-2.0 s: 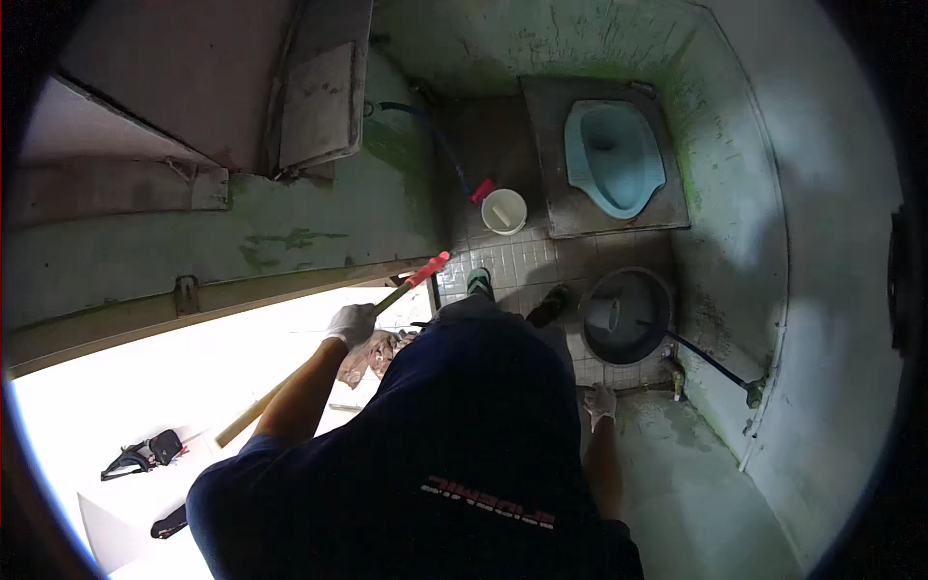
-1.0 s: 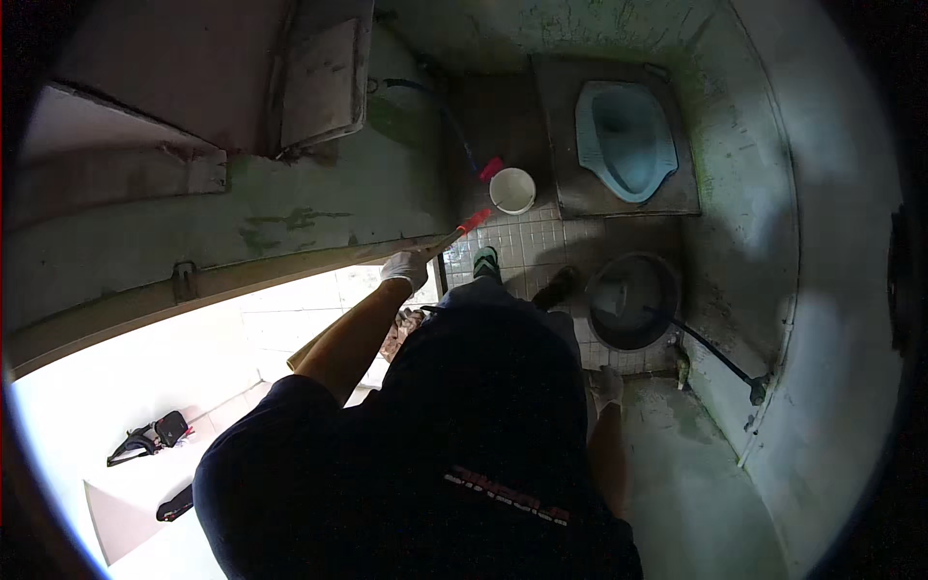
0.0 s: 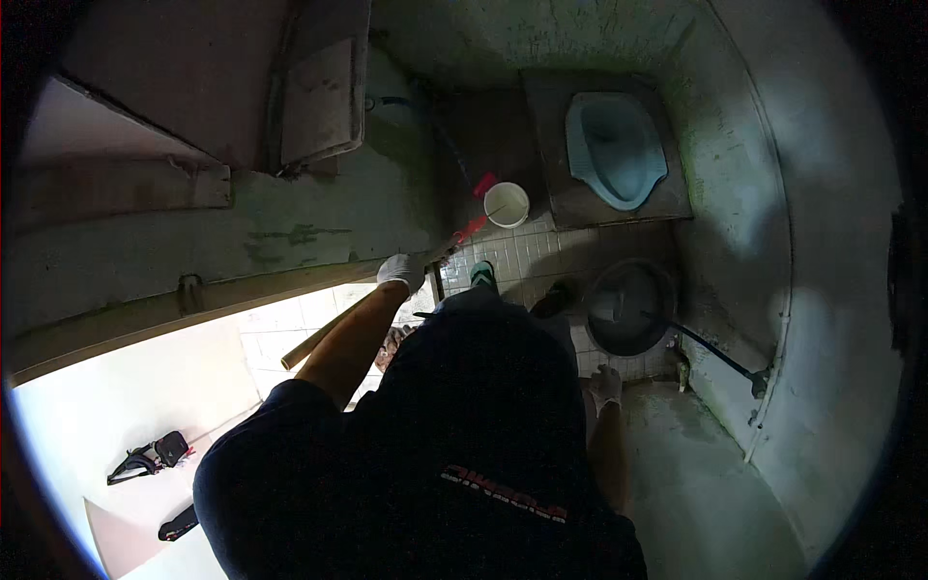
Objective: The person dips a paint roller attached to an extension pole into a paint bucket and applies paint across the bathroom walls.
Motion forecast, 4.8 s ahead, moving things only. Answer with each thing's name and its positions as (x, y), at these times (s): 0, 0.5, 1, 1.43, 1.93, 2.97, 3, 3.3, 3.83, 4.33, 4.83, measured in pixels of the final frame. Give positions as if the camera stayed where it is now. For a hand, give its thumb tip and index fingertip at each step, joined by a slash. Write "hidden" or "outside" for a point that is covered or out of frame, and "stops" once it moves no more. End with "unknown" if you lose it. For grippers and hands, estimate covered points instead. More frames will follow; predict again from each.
paint roller with red handle on wooden extension pole: (455, 241) (453, 235) (447, 237) (441, 240) (439, 245) (459, 260) (460, 258) (451, 258) stops
left hand: (417, 265)/(413, 268) (410, 264)/(407, 264) (405, 260)/(393, 263) (393, 267)/(389, 264) (403, 273)/(399, 274) (419, 295)/(414, 294) (419, 294)/(414, 293) (408, 293)/(404, 292) (402, 285)/(400, 283) stops
right hand: (602, 367)/(600, 363) (596, 356)/(592, 356) (584, 358)/(580, 356) (576, 364)/(562, 364) (562, 367)/(554, 368) (609, 370)/(615, 360) (611, 371)/(616, 362) (616, 361)/(623, 339) (598, 346)/(595, 329) (599, 339)/(597, 346) (605, 341)/(608, 346)

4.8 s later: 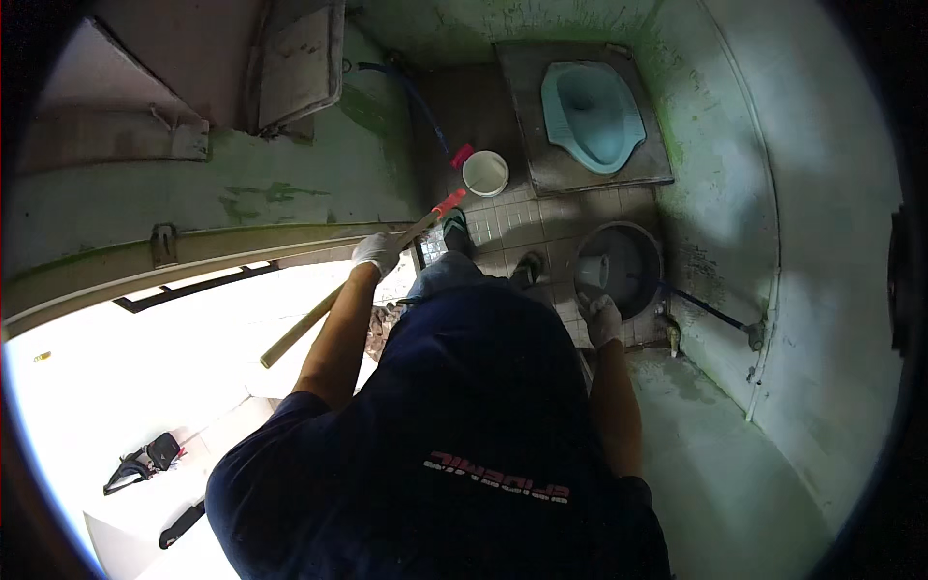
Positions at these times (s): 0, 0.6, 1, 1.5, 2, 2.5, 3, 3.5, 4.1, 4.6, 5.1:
right hand: (596, 299)/(599, 304) (583, 317)/(580, 312) (591, 305)/(592, 314) (585, 320)/(594, 317) (586, 324)/(591, 317) (584, 318)/(603, 322) (586, 317)/(595, 317) (598, 309)/(598, 310) (583, 312)/(590, 315) (580, 319)/(590, 324) (590, 311)/(593, 316)

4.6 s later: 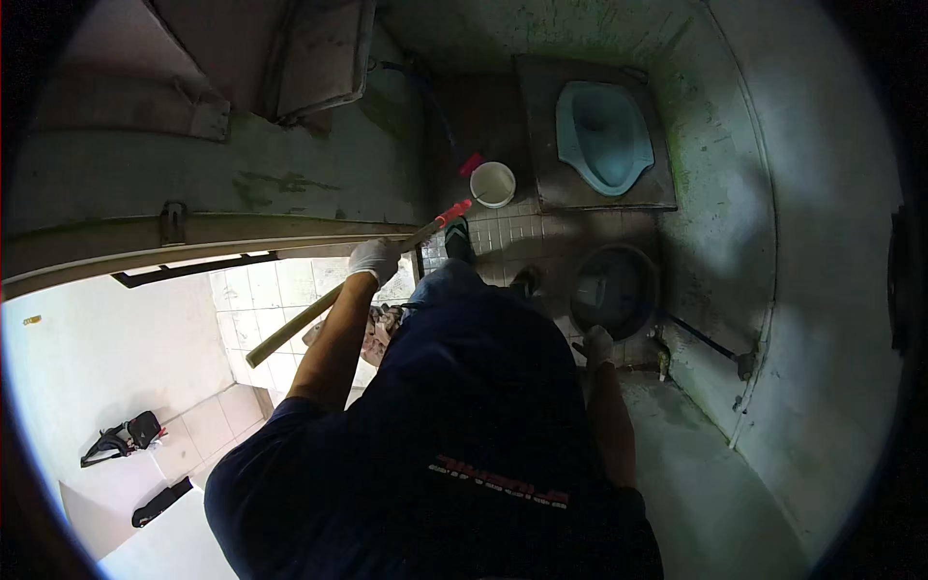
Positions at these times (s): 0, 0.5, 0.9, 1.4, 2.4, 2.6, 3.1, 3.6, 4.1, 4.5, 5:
paint roller with red handle on wooden extension pole: (441, 222) (439, 224) (434, 230) (438, 226) (426, 228) (427, 227) (426, 227) (423, 225) stops
left hand: (392, 251)/(387, 255) (389, 254)/(385, 257) (391, 257)/(386, 258) (396, 249)/(390, 251) (383, 255)/(376, 257) (386, 254)/(377, 256) (381, 253)/(375, 256) (378, 248)/(373, 250) (372, 245)/(369, 241) (373, 247)/(372, 244) (366, 252)/(364, 253)
right hand: (574, 336)/(584, 340) (585, 328)/(588, 333) (594, 334)/(593, 338) (582, 349)/(585, 351) (562, 350)/(566, 345) (560, 353)/(564, 346) (557, 339)/(561, 338) (561, 328)/(559, 331) (561, 329)/(558, 329) (554, 338)/(558, 337) (550, 338)/(552, 338)

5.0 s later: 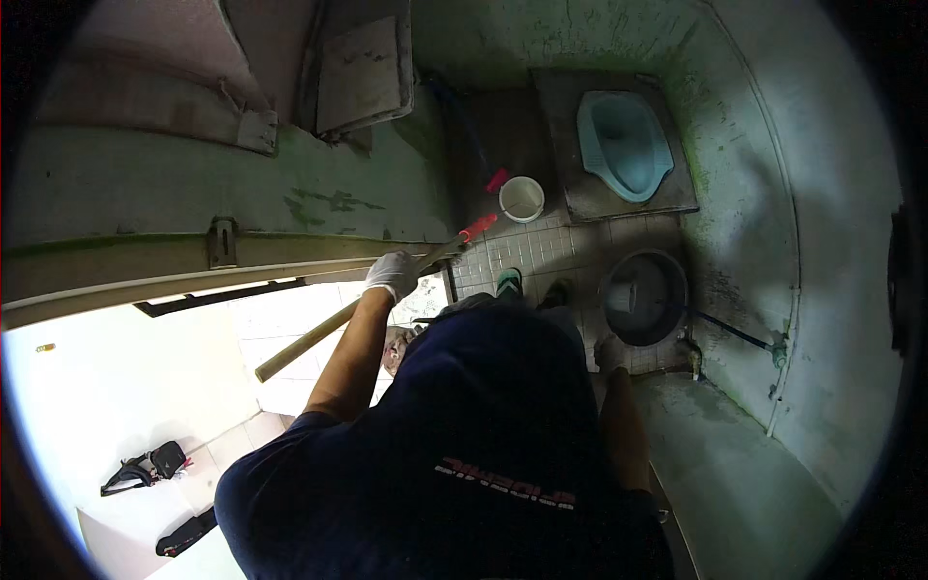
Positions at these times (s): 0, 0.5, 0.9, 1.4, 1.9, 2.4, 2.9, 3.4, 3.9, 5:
paint roller with red handle on wooden extension pole: (463, 238) (445, 247) (456, 243) (451, 243) (454, 243) (444, 256) (444, 275) (453, 256) stops
left hand: (411, 270)/(409, 271) (414, 284)/(408, 280) (426, 282)/(414, 273) (412, 285)/(404, 283) (403, 282)/(403, 283) (407, 301)/(406, 302) (412, 321)/(411, 323) (416, 293)/(416, 290) (417, 293)/(415, 295) (418, 303)/(419, 301)
right hand: (594, 345)/(596, 345) (594, 351)/(590, 351) (594, 321)/(590, 322) (595, 316)/(585, 321) (580, 354)/(578, 356) (591, 352)/(591, 352) (599, 329)/(599, 325) (596, 370)/(596, 369) (592, 348)/(591, 346) (597, 355)/(595, 354)

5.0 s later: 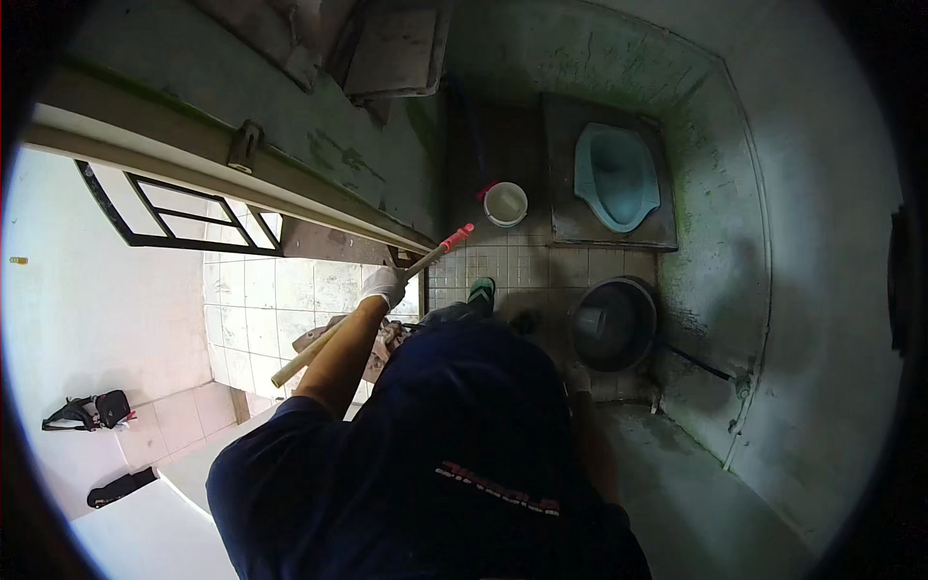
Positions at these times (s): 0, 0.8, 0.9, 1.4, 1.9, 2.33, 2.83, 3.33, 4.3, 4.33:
paint roller with red handle on wooden extension pole: (444, 248) (420, 283) (420, 284) (582, 245) (877, 265) (850, 262) (748, 255) (877, 181) hidden hidden
left hand: (403, 282)/(403, 282) (370, 347)/(368, 340) (365, 351)/(365, 340) (465, 318)/(477, 295) (679, 309)/(704, 272) (632, 298)/(651, 275) (545, 291)/(558, 273) (677, 228)/(694, 202) (707, 195)/(717, 173) (695, 196)/(707, 174)
right hand: (565, 367)/(562, 367) (576, 349)/(578, 347) (574, 337)/(575, 339) (651, 261)/(642, 227) (881, 264)/(868, 242) (855, 263)/(841, 247) (750, 256)/(736, 244) (637, 318)/(631, 317) (549, 386)/(547, 387) (545, 391)/(544, 391)

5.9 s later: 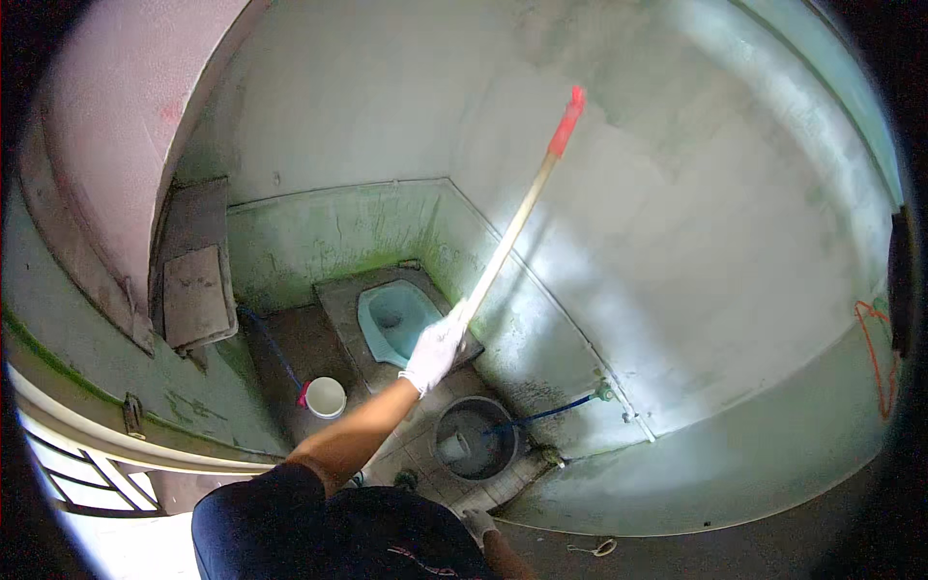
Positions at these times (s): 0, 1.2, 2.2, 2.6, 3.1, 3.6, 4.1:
paint roller with red handle on wooden extension pole: (554, 154) (515, 183) (502, 205) (484, 137) (463, 117) (447, 152) (443, 145)
left hand: (464, 326)/(464, 309) (435, 342)/(433, 321) (438, 360)/(437, 346) (421, 282)/(422, 269) (389, 247)/(390, 240) (372, 280)/(376, 269) (363, 266)/(364, 256)
right hand: (460, 514)/(459, 513) (495, 513)/(495, 505) (482, 486)/(479, 486) (479, 493)/(474, 496) (484, 502)/(477, 505) (474, 511)/(465, 514) (478, 513)/(469, 516)

